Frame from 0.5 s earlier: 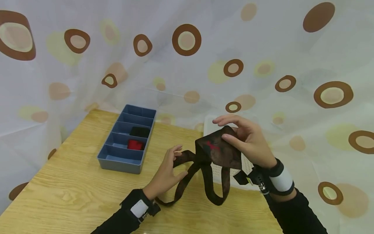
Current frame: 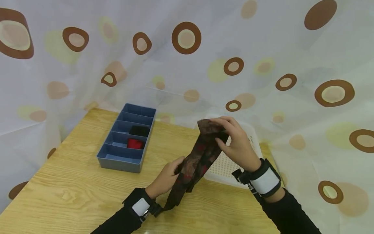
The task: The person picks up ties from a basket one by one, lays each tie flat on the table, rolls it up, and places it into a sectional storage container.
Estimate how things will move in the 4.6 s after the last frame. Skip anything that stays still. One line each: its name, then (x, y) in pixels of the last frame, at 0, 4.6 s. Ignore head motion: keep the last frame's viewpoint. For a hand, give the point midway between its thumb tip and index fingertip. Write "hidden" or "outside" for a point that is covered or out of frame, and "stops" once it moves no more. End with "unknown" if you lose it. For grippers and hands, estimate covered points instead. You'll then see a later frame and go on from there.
dark brown patterned tie: (197, 161) (184, 201)
left hand: (197, 163) (108, 178)
right hand: (218, 129) (255, 199)

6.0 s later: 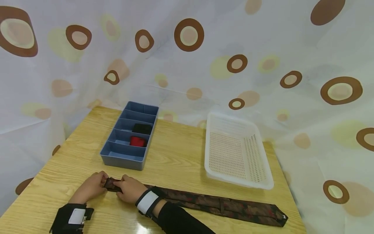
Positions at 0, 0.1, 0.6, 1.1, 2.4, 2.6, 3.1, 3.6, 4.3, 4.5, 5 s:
dark brown patterned tie: (196, 201) (196, 201) (200, 202) (203, 202) (208, 204) (209, 204) (216, 205) stops
left hand: (115, 182) (117, 181) (130, 182) (134, 181) (147, 182) (148, 185) (163, 184) (165, 186) (173, 190) (181, 190) (175, 189)
right hand: (122, 185) (123, 185) (132, 184) (133, 183) (151, 186) (153, 187) (167, 191) (167, 189) (176, 192) stops

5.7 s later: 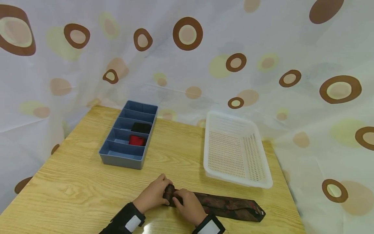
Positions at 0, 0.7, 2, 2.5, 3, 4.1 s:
dark brown patterned tie: (212, 204) (213, 204) (206, 197) (202, 198) (203, 199) (195, 194)
left hand: (177, 192) (177, 192) (184, 189) (180, 191) (186, 193) (185, 190)

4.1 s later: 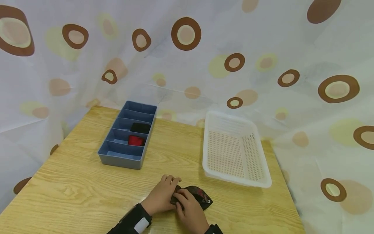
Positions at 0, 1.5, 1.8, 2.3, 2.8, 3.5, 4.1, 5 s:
dark brown patterned tie: (194, 194) (177, 194) (180, 195) (184, 197) (184, 194) (180, 191) (161, 180) (141, 145)
left hand: (184, 190) (182, 188) (184, 190) (187, 191) (190, 192) (182, 181) (169, 169) (133, 150)
right hand: (180, 195) (188, 194) (189, 192) (185, 197) (193, 196) (191, 185) (172, 169) (151, 137)

